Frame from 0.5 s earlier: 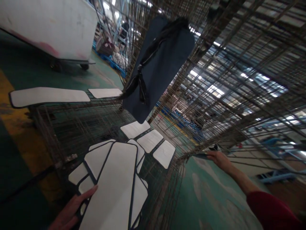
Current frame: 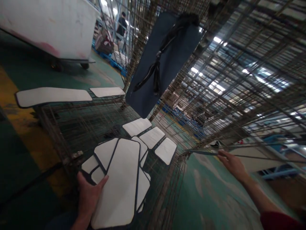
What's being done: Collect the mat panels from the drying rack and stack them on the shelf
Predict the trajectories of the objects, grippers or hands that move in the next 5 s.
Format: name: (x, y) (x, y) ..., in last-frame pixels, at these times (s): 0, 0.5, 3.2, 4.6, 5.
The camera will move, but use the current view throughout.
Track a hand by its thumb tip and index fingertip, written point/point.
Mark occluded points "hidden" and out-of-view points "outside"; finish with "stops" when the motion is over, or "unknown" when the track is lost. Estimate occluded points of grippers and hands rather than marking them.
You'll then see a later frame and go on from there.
stack of white mat panels: (120, 180) (131, 183) stops
left hand: (107, 173)/(83, 171) (97, 182)/(105, 177) (101, 174)/(99, 165) (114, 147)/(112, 143) (121, 136)/(122, 136)
right hand: (219, 155)/(218, 152) (169, 165)/(170, 154) (156, 160)/(154, 156) (208, 115)/(227, 91) (221, 85)/(247, 50)

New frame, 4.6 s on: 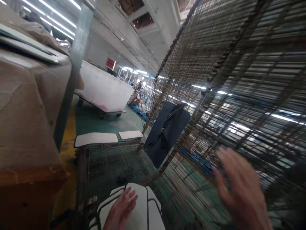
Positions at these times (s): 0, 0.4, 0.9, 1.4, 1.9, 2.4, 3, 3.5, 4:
large dark blue mat panel: (167, 134) (167, 134) (153, 144) (153, 187) (145, 214) (144, 218) stops
long white mat panel with dark back: outside outside outside outside outside (232, 228) outside outside outside
hinged wire rack tray with black strap: (198, 147) (198, 147) (186, 157) (206, 136) (209, 141) (208, 142) (211, 155) (215, 159) (196, 154)
left hand: (129, 196)/(128, 190) (137, 183)/(138, 182) (139, 172)/(145, 173) (117, 196)/(113, 188) (143, 203)/(138, 190) (178, 185)/(164, 157) (210, 164)/(198, 146) (226, 170)/(216, 140) (179, 165)/(178, 144)
right hand: (213, 172)/(217, 155) (219, 144)/(229, 123) (223, 183)/(214, 157) (242, 134)/(250, 120) (254, 154)/(266, 134) outside/(234, 211) outside outside outside

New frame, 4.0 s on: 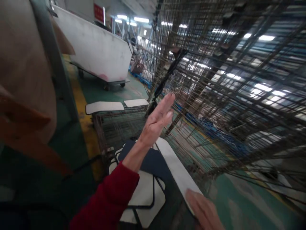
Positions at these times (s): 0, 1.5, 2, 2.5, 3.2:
large dark blue mat panel: (147, 160) (134, 157) (139, 155) (130, 124) (145, 146)
long white mat panel with dark back: (179, 172) (150, 175) (159, 167) (190, 155) hidden
left hand: (173, 115)/(174, 94) (123, 159)/(120, 151) (131, 153)/(131, 146) (103, 140)/(101, 139) (111, 151)/(110, 140)

